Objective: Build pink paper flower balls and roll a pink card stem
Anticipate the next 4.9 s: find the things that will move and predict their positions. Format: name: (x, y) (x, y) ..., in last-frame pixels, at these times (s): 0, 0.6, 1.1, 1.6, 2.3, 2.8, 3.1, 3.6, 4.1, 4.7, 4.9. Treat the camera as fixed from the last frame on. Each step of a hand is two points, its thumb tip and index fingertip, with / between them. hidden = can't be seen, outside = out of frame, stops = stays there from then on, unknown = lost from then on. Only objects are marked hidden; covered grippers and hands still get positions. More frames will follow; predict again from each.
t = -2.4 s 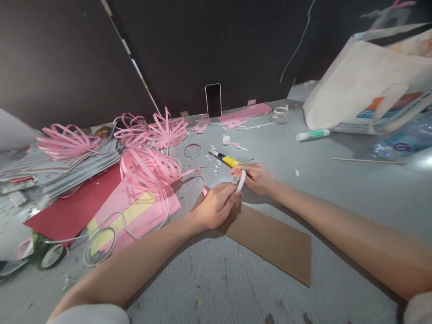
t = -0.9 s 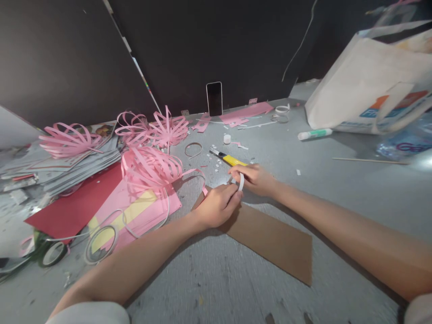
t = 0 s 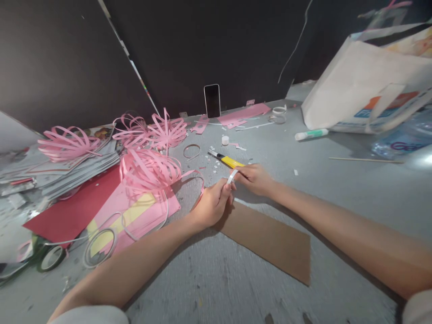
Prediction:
white tape roll: (232, 179) (231, 180) (231, 180) (230, 180) (221, 176) (216, 176) (217, 176) (218, 176) (217, 177) (216, 175) (214, 171)
left hand: (229, 184)/(234, 192) (229, 192)/(236, 194) (230, 191)/(236, 194) (232, 187)/(237, 191) (229, 187)/(231, 186) (224, 188)/(228, 183) (226, 188)/(228, 185) (228, 182)/(232, 185) (229, 180)/(231, 189) (227, 177)/(225, 192) (222, 175)/(226, 183)
right hand: (233, 173)/(230, 178) (234, 175)/(224, 171) (233, 175)/(224, 171) (234, 175)/(224, 171) (235, 178)/(226, 168) (230, 182)/(225, 177) (232, 179)/(227, 177) (233, 180)/(229, 180) (234, 181)/(230, 181) (232, 183)/(230, 184) (231, 174)/(231, 172)

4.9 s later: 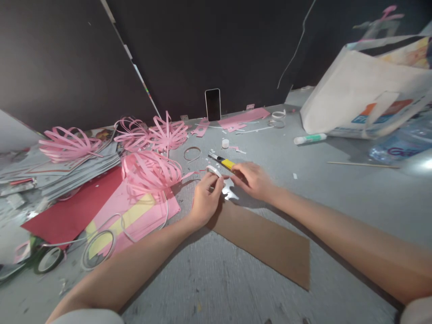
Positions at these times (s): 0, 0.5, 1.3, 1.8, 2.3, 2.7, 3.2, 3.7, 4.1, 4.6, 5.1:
yellow utility knife: (227, 164) (229, 164) (235, 172) (234, 170) (234, 169) (233, 170) (232, 170) (232, 170) (233, 170) (229, 164) (227, 166)
left hand: (222, 177)/(226, 186) (221, 177)/(220, 176) (213, 176)/(215, 175) (212, 174)/(216, 182) (213, 173)/(218, 187) (213, 172)/(213, 187) (213, 173)/(213, 189) (211, 172)/(214, 188) (213, 172)/(216, 187) (216, 175)/(221, 184) (227, 186)/(232, 184)
right hand: (231, 177)/(231, 175) (231, 169)/(236, 168) (243, 156)/(246, 177) (244, 156)/(250, 177) (244, 155)/(253, 176) (243, 156)/(258, 175) (243, 157)/(259, 175) (244, 157)/(259, 175) (244, 157)/(259, 176) (238, 159)/(242, 171) (226, 184)/(230, 184)

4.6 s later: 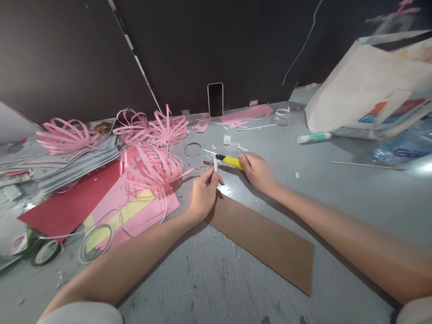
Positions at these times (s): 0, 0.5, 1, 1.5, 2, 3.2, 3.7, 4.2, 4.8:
white tape roll: (215, 168) (218, 172) (217, 173) (215, 173) (215, 174) (222, 178) (223, 172) (225, 176) (224, 176)
left hand: (217, 171)/(222, 181) (227, 183)/(233, 181) (227, 178)/(232, 186) (225, 176)/(225, 185) (225, 176)/(220, 186) (229, 183)/(228, 188) (226, 177)/(226, 171) (226, 176)/(230, 175) (224, 176)/(228, 177)
right hand: (240, 156)/(244, 168) (227, 181)/(231, 181) (229, 181)/(230, 185) (224, 190)/(230, 191) (223, 190)/(232, 195) (229, 170)/(234, 177) (226, 172)/(231, 177) (227, 171)/(239, 184) (227, 172)/(238, 185)

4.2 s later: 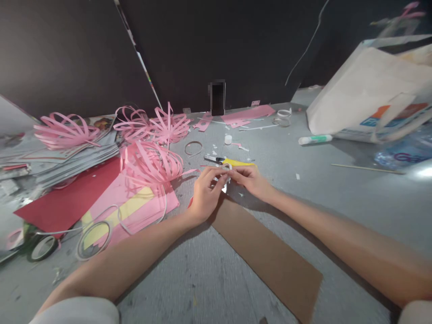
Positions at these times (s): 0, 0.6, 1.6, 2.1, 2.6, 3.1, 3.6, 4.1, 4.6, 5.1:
white tape roll: (225, 176) (225, 176) (223, 178) (225, 186) stops
left hand: (227, 175)/(230, 175) (225, 175)/(228, 177) (220, 173)/(222, 175) (224, 176)/(226, 177) (226, 177)/(228, 178) stops

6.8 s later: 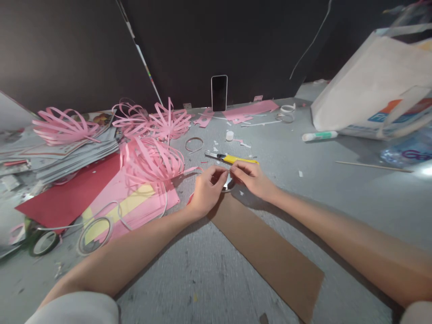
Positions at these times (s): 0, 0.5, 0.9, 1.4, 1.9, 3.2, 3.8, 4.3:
left hand: (226, 173)/(229, 174) (225, 170)/(227, 173) (225, 170)/(226, 174) (225, 170)/(225, 175) (226, 171)/(226, 176) (137, 132)/(141, 133) (212, 201)/(220, 192) (229, 194)/(230, 194)
right hand: (230, 168)/(237, 179) (229, 169)/(228, 171) (228, 170)/(227, 172) (228, 170)/(227, 173) (228, 172)/(229, 174) stops

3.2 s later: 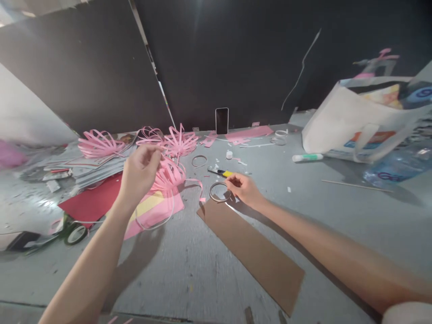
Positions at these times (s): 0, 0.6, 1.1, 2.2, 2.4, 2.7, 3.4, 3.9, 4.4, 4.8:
left hand: (160, 152)/(163, 153) (211, 208)/(218, 202) (226, 203)/(227, 204) (225, 203)/(227, 197) (220, 195)/(218, 190) (217, 202)/(218, 194) (219, 199)/(220, 186) (221, 197)/(222, 189) (222, 212)/(227, 191) (239, 260)/(239, 264)
right hand: (226, 183)/(228, 186) (225, 183)/(228, 185) (226, 182)/(229, 185) (226, 182)/(228, 185) (228, 185)/(228, 187) (223, 208)/(216, 210) (226, 197)/(219, 193) (227, 192)/(224, 191) (225, 210)/(220, 210) (228, 189)/(225, 188)

